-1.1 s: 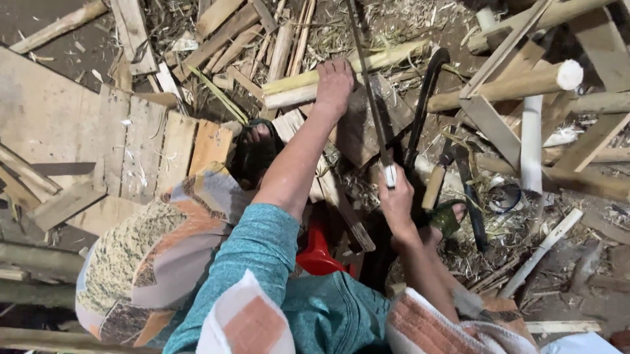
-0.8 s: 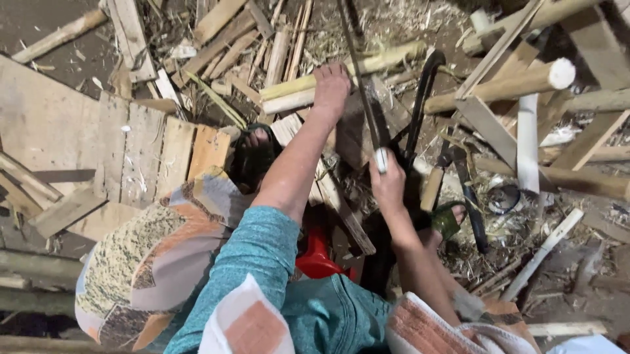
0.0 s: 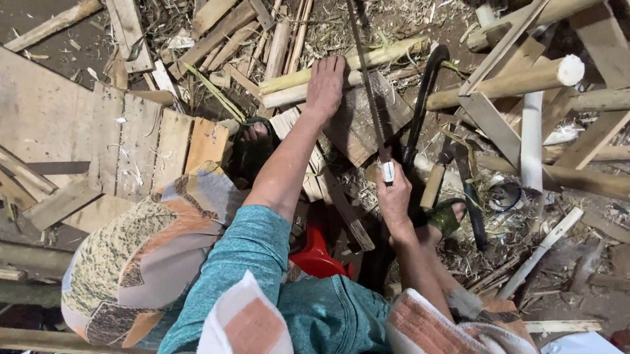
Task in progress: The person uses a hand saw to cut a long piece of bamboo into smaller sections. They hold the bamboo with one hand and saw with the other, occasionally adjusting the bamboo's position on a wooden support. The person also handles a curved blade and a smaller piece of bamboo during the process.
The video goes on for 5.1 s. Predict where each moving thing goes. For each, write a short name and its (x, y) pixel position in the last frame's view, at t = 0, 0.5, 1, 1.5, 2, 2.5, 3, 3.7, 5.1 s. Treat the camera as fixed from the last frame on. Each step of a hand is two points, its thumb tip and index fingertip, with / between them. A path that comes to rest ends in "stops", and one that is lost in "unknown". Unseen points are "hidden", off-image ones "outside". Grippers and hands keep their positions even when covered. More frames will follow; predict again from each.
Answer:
hand saw with white handle: (369, 93) (369, 94) (368, 98) (366, 89) (365, 99) (362, 83) (363, 88) (380, 90) (392, 98)
long yellow-green bamboo piece: (348, 64) (348, 65) (345, 63) (346, 63) (344, 66) (346, 68) (345, 67) (343, 66) (352, 81)
left hand: (337, 77)/(340, 57) (344, 66)/(337, 65) (340, 67)/(336, 61) (344, 67)/(337, 63) (343, 68)/(339, 68) (344, 67)/(338, 69) (338, 69)/(338, 61) (345, 63)/(336, 63) (303, 145)/(280, 142)
right hand: (378, 172)/(387, 160) (378, 174)/(385, 163) (379, 180)/(390, 166) (375, 166)/(383, 157) (372, 177)/(381, 168) (368, 160)/(377, 151) (376, 174)/(387, 160) (378, 167)/(390, 156) (381, 172)/(390, 167)

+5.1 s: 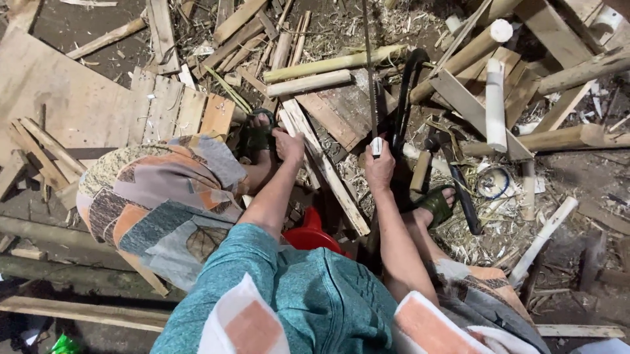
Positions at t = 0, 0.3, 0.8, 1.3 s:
small flat wooden stick: (298, 148) (302, 153) (309, 132) (301, 105)
left hand: (301, 134)/(282, 131) (298, 138)/(289, 138) (311, 128)/(306, 115) (315, 98)/(323, 85)

